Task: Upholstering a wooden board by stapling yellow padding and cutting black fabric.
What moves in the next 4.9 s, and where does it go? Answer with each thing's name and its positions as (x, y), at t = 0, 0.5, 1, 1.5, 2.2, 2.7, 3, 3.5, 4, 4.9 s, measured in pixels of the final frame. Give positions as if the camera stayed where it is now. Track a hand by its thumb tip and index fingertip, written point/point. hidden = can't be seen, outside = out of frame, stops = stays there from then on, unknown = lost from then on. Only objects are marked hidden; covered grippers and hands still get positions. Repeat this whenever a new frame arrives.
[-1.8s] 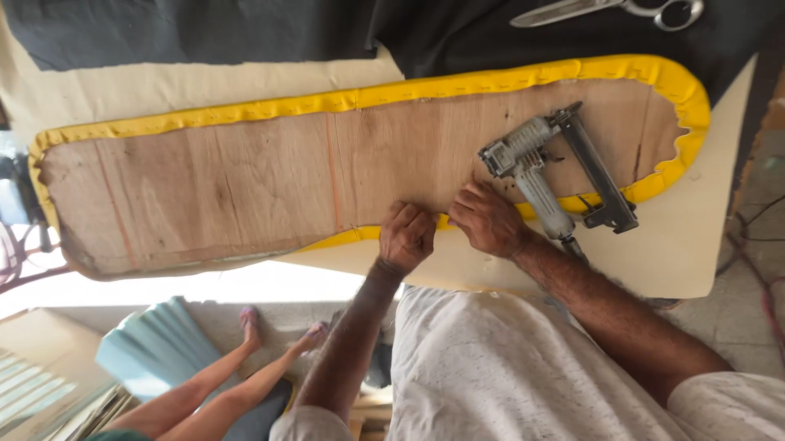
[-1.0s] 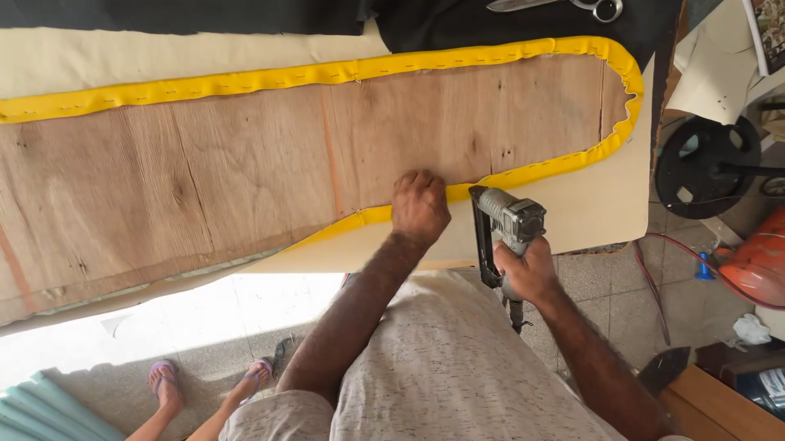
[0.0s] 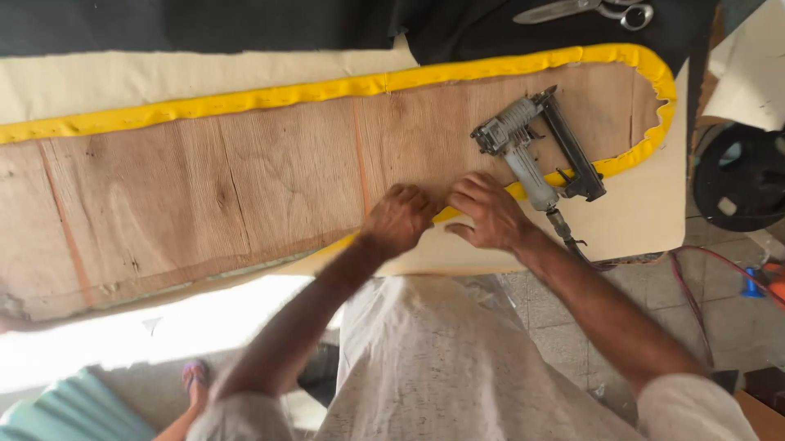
grey pneumatic staple gun: (534, 147) (534, 147) (530, 133) (490, 249) (464, 254) (483, 209) (485, 130) stops
wooden board with yellow upholstered edge: (331, 172) (366, 158) (360, 150) (325, 162) (298, 166) (280, 173) (312, 166) (307, 165) (299, 173) (251, 179)
left hand: (433, 220)/(431, 209) (425, 212)/(431, 211) (428, 205)/(425, 135) (418, 204)/(425, 140) (418, 201)/(421, 138) (378, 209)/(378, 182) (300, 270)/(294, 255) (242, 281)/(243, 277) (225, 296)/(221, 303) (199, 293)/(186, 298)
right hand: (443, 224)/(448, 202) (443, 200)/(457, 202) (479, 178)/(508, 139) (477, 264)/(477, 272) (442, 274)/(445, 280) (453, 235)/(472, 215) (362, 227)/(354, 212) (342, 252)/(335, 253) (277, 286)/(275, 285) (231, 278)/(247, 273)

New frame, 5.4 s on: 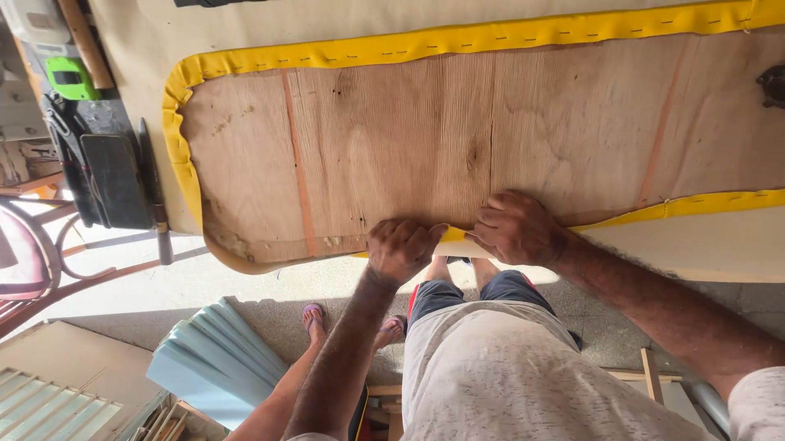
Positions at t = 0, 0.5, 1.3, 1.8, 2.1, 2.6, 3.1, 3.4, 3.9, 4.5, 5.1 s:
grey pneumatic staple gun: (773, 86) outside (487, 255) (752, 96) (761, 106) (761, 106) (761, 106) (762, 108) (669, 283) (622, 267) (662, 185)
wooden board with yellow upholstered edge: (503, 135) (538, 152) (515, 150) (563, 147) (588, 139) (607, 124) (588, 119) (606, 133) (564, 137) (558, 135) (553, 138)
left hand: (441, 227)/(421, 244) (440, 220)/(424, 247) (436, 227)/(428, 235) (437, 223)/(424, 236) (576, 250)/(563, 226) (608, 239)/(589, 238) (602, 215)/(578, 220) (603, 216)/(581, 224) (592, 217)/(574, 220) (587, 217)/(572, 220) (525, 244)/(518, 229)
right hand: (467, 236)/(489, 237) outside (476, 296)/(483, 297) (667, 189)/(685, 155) (607, 245)/(629, 217) (620, 231)/(626, 219) (627, 213)/(626, 209) (684, 151)/(749, 109) (639, 303)/(644, 312) (603, 293)/(601, 310) (641, 232)/(678, 185)

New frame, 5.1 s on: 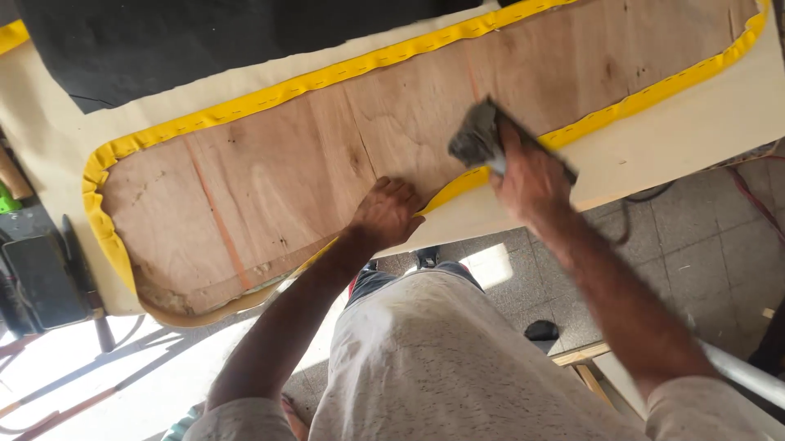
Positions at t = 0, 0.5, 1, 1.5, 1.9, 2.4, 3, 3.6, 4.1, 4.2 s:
grey pneumatic staple gun: (497, 138) (487, 90) (487, 90) (501, 189) (480, 221) (464, 223) (453, 116) (453, 116) (454, 134) (452, 159)
wooden board with yellow upholstered edge: (411, 129) (414, 124) (408, 121) (417, 125) (406, 132) (403, 131) (406, 128) (393, 129) (400, 139) (393, 136)
left hand: (424, 216)/(415, 206) (424, 204)/(418, 207) (419, 192)/(412, 199) (418, 194)/(408, 201) (418, 196)/(409, 202) (420, 198)/(413, 202) (391, 220)/(383, 216) (384, 208)/(381, 208) (383, 212)/(360, 148) (383, 212)/(360, 148)
right hand: (493, 173)/(498, 131) (424, 203)/(431, 199) (435, 169)/(435, 170) (489, 222)/(494, 204) (467, 248)/(470, 250) (459, 252)/(467, 250) (390, 226)/(396, 207) (386, 207)/(395, 202) (439, 166)/(451, 117) (449, 193)/(456, 157)

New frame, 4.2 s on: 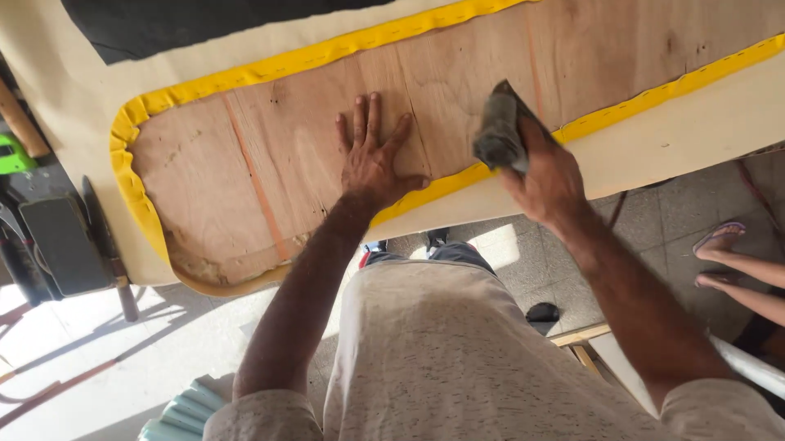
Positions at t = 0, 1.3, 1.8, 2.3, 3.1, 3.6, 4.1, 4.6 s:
grey pneumatic staple gun: (507, 132) (496, 140) (513, 107) (513, 107) (513, 107) (513, 107) (513, 100) (432, 261)
wooden board with yellow upholstered edge: (448, 104) (428, 114) (414, 112) (386, 129) (404, 118) (392, 124) (408, 115) (412, 121)
left hand: (430, 185)/(412, 116) (386, 185)/(388, 162) (339, 250)/(337, 250) (334, 240)/(329, 245) (344, 247)/(334, 244) (337, 226)/(332, 232) (331, 222)/(324, 237) (336, 229)/(328, 237)
right hand: (503, 167)/(514, 130) (494, 177)/(505, 138) (370, 235)/(376, 224) (366, 221)/(372, 224) (365, 221)/(373, 222) (365, 220)/(374, 220) (468, 137)/(502, 84) (418, 278)/(430, 285)

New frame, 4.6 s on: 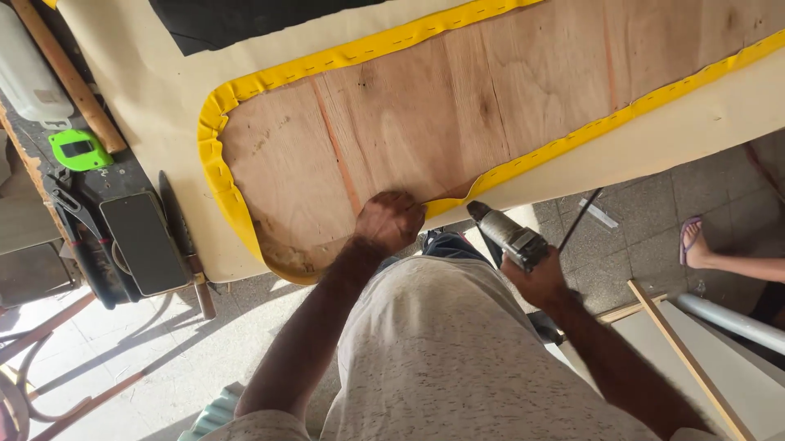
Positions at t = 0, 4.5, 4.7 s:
grey pneumatic staple gun: (509, 238) (702, 41) (702, 41)
wooden board with yellow upholstered edge: (503, 96) (747, 12) (682, 35)
right hand: (501, 254)/(513, 259) (771, 66)/outside (752, 103)/(774, 80)

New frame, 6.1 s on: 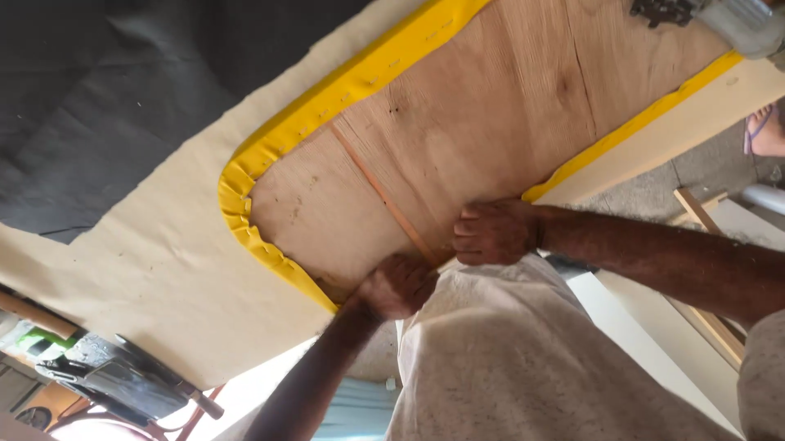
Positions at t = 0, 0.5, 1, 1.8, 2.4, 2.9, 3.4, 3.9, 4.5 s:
grey pneumatic staple gun: (718, 17) (741, 1) (546, 258) (490, 283) (515, 246) (588, 144) (588, 144) (598, 140) (498, 298)
wooden board with yellow upholstered edge: (515, 98) (537, 106) (534, 124) (521, 162) (543, 150) (592, 94) (608, 42) (621, 17) (544, 157)
left hand: (433, 287)/(430, 286) (430, 283)/(427, 298) (435, 289)/(425, 296) (431, 294)/(422, 302) (433, 289)/(422, 298) (410, 297)/(404, 289) unknown
right hand: (467, 266)/(469, 252) (656, 64)/(731, 14) (554, 295)/(572, 287) (498, 322)/(504, 315) (526, 295)/(531, 257) (441, 316)/(432, 301) (440, 301)/(437, 294) (508, 224)/(531, 160) (497, 336)/(509, 332)

